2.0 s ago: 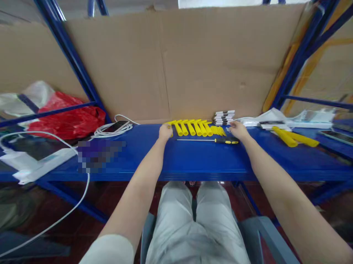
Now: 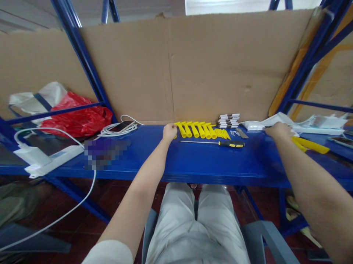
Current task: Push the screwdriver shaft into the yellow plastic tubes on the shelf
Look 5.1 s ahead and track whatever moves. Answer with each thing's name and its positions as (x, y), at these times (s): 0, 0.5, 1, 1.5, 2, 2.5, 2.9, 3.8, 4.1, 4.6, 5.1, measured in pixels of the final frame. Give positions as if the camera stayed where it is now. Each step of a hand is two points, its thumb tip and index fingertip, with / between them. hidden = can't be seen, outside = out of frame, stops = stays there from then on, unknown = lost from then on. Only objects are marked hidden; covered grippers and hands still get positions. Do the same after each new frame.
yellow T-shaped plastic scraper: (297, 143) (289, 138) (275, 127) (215, 103) (201, 124) (200, 129) (201, 132) (181, 126) (185, 130) (188, 133) (189, 133)
black and white card sleeve: (278, 130) (278, 130) (267, 124) (212, 91) (194, 116) (192, 117) (195, 122) (201, 125) (210, 118) (222, 118) (232, 118)
left hand: (174, 128)/(178, 126) (175, 127)/(180, 126) (177, 127)/(180, 121) (186, 114)/(181, 108) (194, 122)/(196, 121) (190, 119)/(191, 119) (188, 119)/(188, 120) (180, 120)/(178, 117) (182, 124)/(181, 120) (187, 126)/(185, 122) (190, 126)/(188, 123)
right hand: (262, 127)/(266, 125) (270, 132)/(280, 131) (271, 131)/(276, 125) (214, 111)/(217, 102) (202, 129)/(204, 117) (198, 127)/(201, 119) (204, 122)/(205, 123) (206, 119)/(210, 122) (218, 117)/(219, 119) (229, 117)/(233, 118) (241, 117)/(243, 117)

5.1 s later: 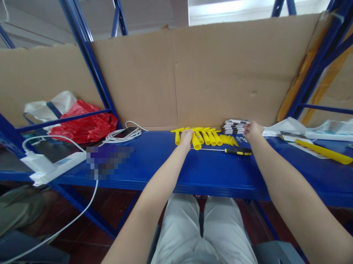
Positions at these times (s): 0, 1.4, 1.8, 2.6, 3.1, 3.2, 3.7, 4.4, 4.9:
black and yellow screwdriver: (226, 150) (226, 150) (226, 150) (226, 150) (226, 150) (226, 150) (226, 149) (232, 132) (231, 132)
yellow T-shaped plastic scraper: (195, 140) (197, 141) (196, 140) (196, 140) (194, 141) (194, 141) (192, 142) (188, 142) (187, 143)
black and white card sleeve: (238, 123) (253, 131) (253, 132) (251, 129) (253, 129) (253, 129) (253, 129) hidden hidden
right hand: (248, 122)/(251, 122) (258, 132)/(257, 129) (257, 134)/(253, 132) (255, 133)/(253, 134) (233, 136)/(235, 139) (228, 148)/(232, 149) (232, 151)/(230, 151) (245, 133)/(243, 130) (246, 133)/(244, 129)

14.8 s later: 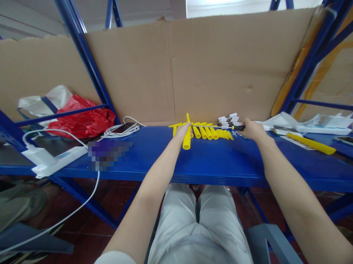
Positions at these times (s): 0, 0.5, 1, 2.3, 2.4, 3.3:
black and yellow screwdriver: (224, 128) (225, 128) (226, 129) (213, 141) stops
yellow T-shaped plastic scraper: (187, 137) (187, 137) (187, 137) (200, 145) stops
left hand: (191, 124)/(192, 125) (192, 125)/(192, 125) (192, 124)/(192, 125) (210, 132)/(210, 135) (211, 132)/(211, 135) (207, 130)/(207, 133)
right hand: (238, 131)/(239, 125) (240, 131)/(239, 126) (242, 131)/(240, 128) (211, 132)/(210, 134) (212, 132)/(210, 134) (221, 129)/(221, 130)

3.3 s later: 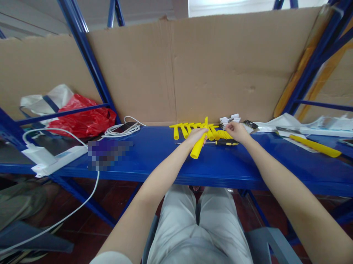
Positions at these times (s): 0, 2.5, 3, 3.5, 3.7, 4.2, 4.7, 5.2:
black and yellow screwdriver: (216, 143) (216, 143) (216, 143) (216, 143) (216, 143) (216, 143) (216, 142) (221, 134)
yellow T-shaped plastic scraper: (200, 144) (212, 133) (185, 136) (188, 142) (188, 143) stops
left hand: (208, 131)/(208, 133) (218, 126)/(219, 120) (190, 127)/(187, 118) (192, 134)/(190, 122) (192, 135)/(191, 123) stops
right hand: (223, 129)/(222, 130) (240, 135)/(236, 136) (240, 138)/(232, 136) unknown

